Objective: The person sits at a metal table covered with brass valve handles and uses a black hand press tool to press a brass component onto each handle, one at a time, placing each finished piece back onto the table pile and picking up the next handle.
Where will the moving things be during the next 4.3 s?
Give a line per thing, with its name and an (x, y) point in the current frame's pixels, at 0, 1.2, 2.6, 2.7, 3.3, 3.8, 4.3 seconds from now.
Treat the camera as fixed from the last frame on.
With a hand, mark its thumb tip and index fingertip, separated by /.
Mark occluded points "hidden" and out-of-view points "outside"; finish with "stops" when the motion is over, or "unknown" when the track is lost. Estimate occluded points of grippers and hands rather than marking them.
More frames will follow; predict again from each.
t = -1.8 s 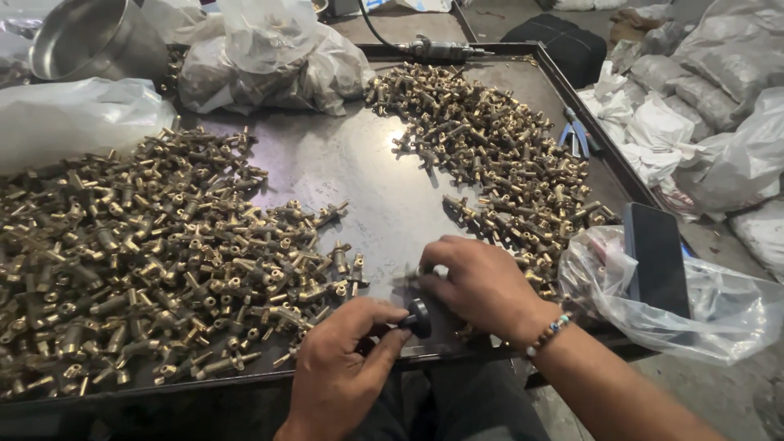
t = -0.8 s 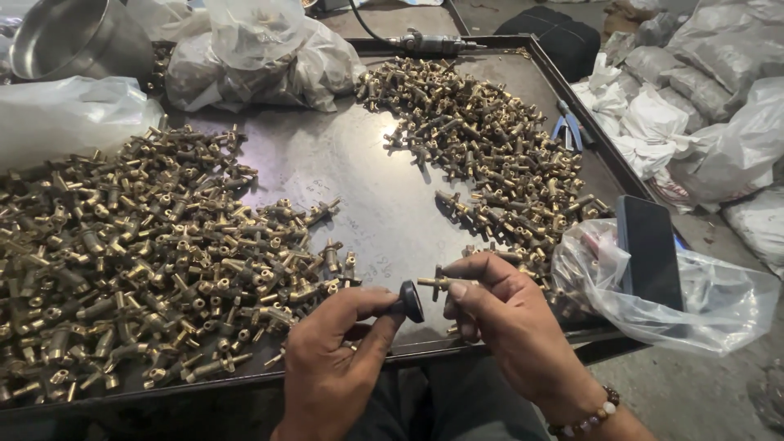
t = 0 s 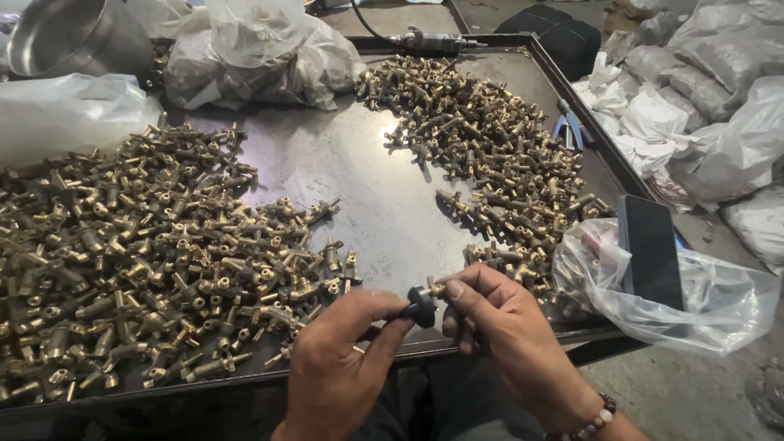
black knob-shaped press tool: (419, 307) (410, 305) (394, 300) (398, 303) (401, 301) (411, 281) (422, 297)
brass valve piece: hidden hidden hidden hidden (468, 260) (443, 280) (444, 296)
left hand: (409, 320)/(404, 306) (394, 316)/(393, 298) (384, 316)/(377, 301) (385, 315)/(377, 305) (390, 314)/(381, 302) (400, 292)/(397, 278) (409, 308)/(409, 288)
right hand: (456, 285)/(441, 292) (452, 298)/(435, 301) (445, 239)/(433, 186) (451, 252)/(441, 220) (468, 284)/(468, 261) (454, 296)/(444, 276) (454, 308)/(448, 289)

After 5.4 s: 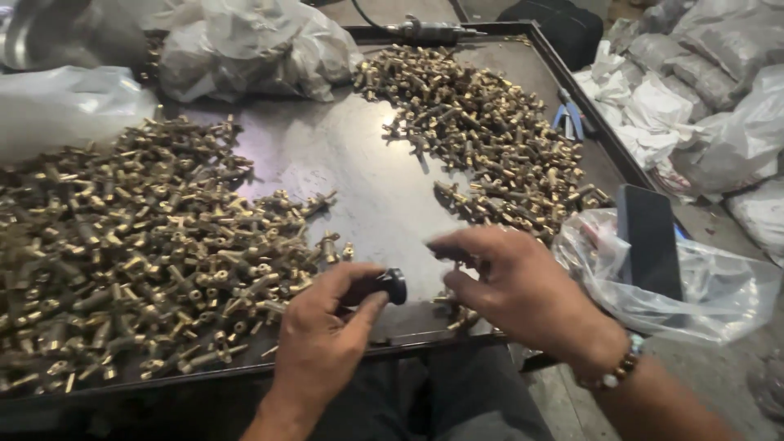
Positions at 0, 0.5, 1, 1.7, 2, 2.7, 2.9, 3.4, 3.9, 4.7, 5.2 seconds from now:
brass valve piece: hidden (458, 262) (426, 286) (425, 294) (424, 298) hidden hidden hidden hidden hidden hidden
brass valve piece: hidden hidden hidden hidden hidden hidden (441, 305) (428, 319) (433, 279) (423, 279) (420, 294)
left hand: (379, 295)/(373, 277) (385, 298)/(383, 283) (383, 297)/(378, 282) (378, 293)/(385, 285) (383, 310)/(383, 287) (383, 307)/(378, 293) (386, 308)/(383, 294) (388, 304)/(383, 291) (381, 303)/(376, 290) (382, 300)/(379, 283) (386, 301)/(386, 284)
right hand: (444, 279)/(433, 234) (465, 266)/(458, 260) (439, 280)/(425, 286) (423, 304)/(414, 289) (430, 291)/(430, 318) (451, 309)/(435, 276) (453, 315)/(446, 296) (433, 323)/(433, 302) (437, 286)/(434, 270) (438, 271)/(430, 293) (427, 294)/(413, 289)

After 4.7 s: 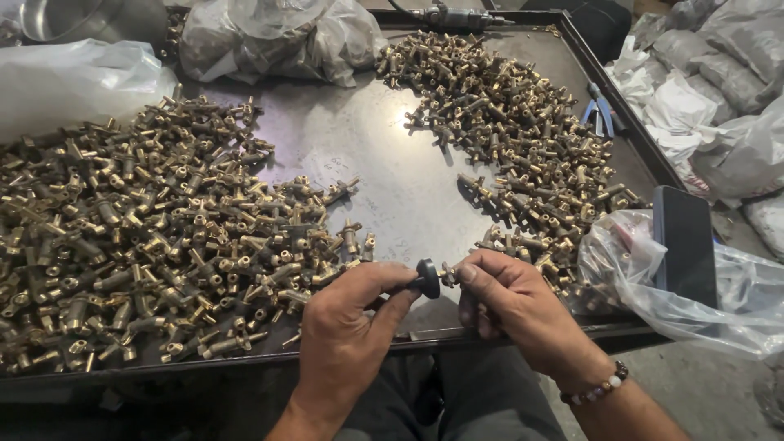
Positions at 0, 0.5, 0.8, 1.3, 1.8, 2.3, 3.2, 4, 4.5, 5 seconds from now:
black knob-shaped press tool: (426, 279) (428, 288) (431, 279) (433, 287) (432, 288) (433, 288) (427, 279) (428, 297) (426, 287) (432, 284)
brass valve piece: hidden hidden hidden hidden hidden (472, 260) (453, 282) (450, 291) (452, 287) (481, 262)
right hand: (467, 268)/(457, 290) (456, 291)/(440, 285) (458, 284)/(445, 276) (467, 271)/(466, 302) (471, 251)/(475, 218) (473, 281)/(482, 243) (457, 293)/(456, 273) (452, 309)/(450, 294) (453, 302)/(451, 286) (489, 267)/(479, 259)

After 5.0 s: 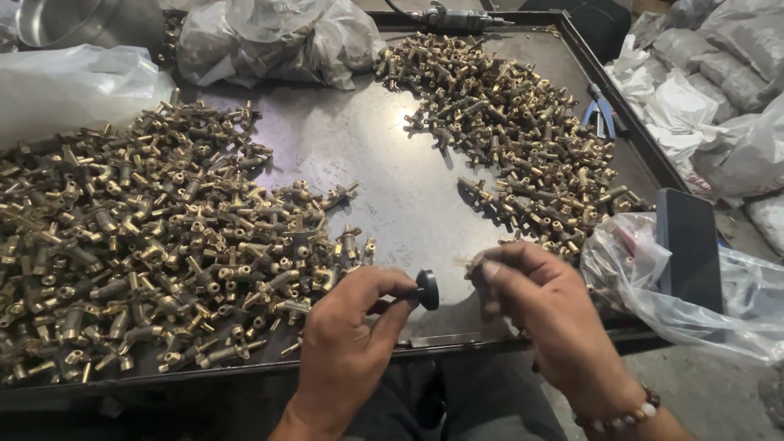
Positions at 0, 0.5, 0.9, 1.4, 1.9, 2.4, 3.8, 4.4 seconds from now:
brass valve piece: hidden (478, 280) (478, 280) (474, 262) (445, 282) stops
right hand: (484, 272)/(474, 264) (489, 249)/(485, 226) (494, 276)/(468, 256) (470, 278)/(471, 265) (463, 289)/(453, 277) (463, 290)/(453, 279) (456, 296)/(452, 283) (458, 296)/(453, 284)

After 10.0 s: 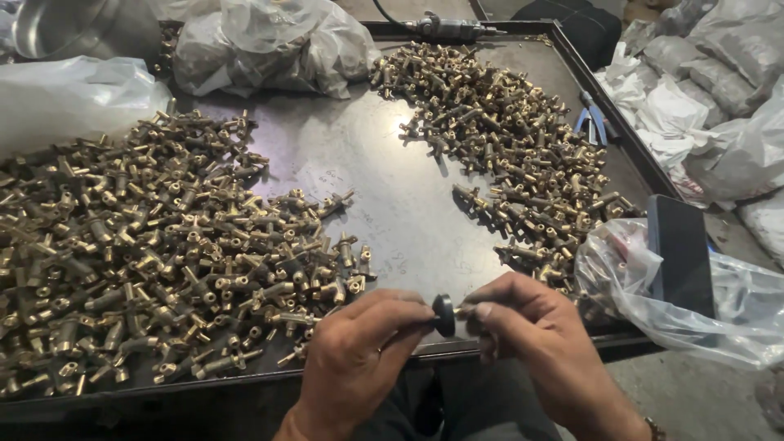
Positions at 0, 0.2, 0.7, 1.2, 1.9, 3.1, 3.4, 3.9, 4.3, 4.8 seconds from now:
black knob-shaped press tool: (443, 315) (420, 292) (422, 298) (422, 301) (416, 291) (429, 303) (446, 318) (427, 300) stops
brass valve piece: (468, 314) (505, 249) hidden hidden hidden hidden hidden hidden hidden hidden
brass valve piece: (468, 197) (468, 197) (468, 197) (457, 207) (451, 285) (448, 302) (470, 315) hidden hidden hidden
brass valve piece: hidden hidden hidden hidden hidden (494, 255) (494, 255) (490, 250) (487, 247) (453, 268)
left hand: (427, 333)/(427, 317) (409, 306)/(402, 292) (411, 311)/(406, 296) (413, 315)/(406, 299) (406, 307)/(402, 293) (416, 314)/(418, 293) (425, 332)/(428, 319) (410, 313)/(403, 296) (411, 316)/(409, 298) (408, 314)/(404, 294)
right hand: (488, 305)/(476, 305) (514, 244)/(504, 236) (481, 216)/(480, 183) (457, 208)/(462, 202) (465, 278)/(473, 272) (463, 302)/(457, 292) (482, 313)/(469, 317) (464, 235)/(435, 195) (481, 261)/(486, 249) (473, 261)/(463, 266)

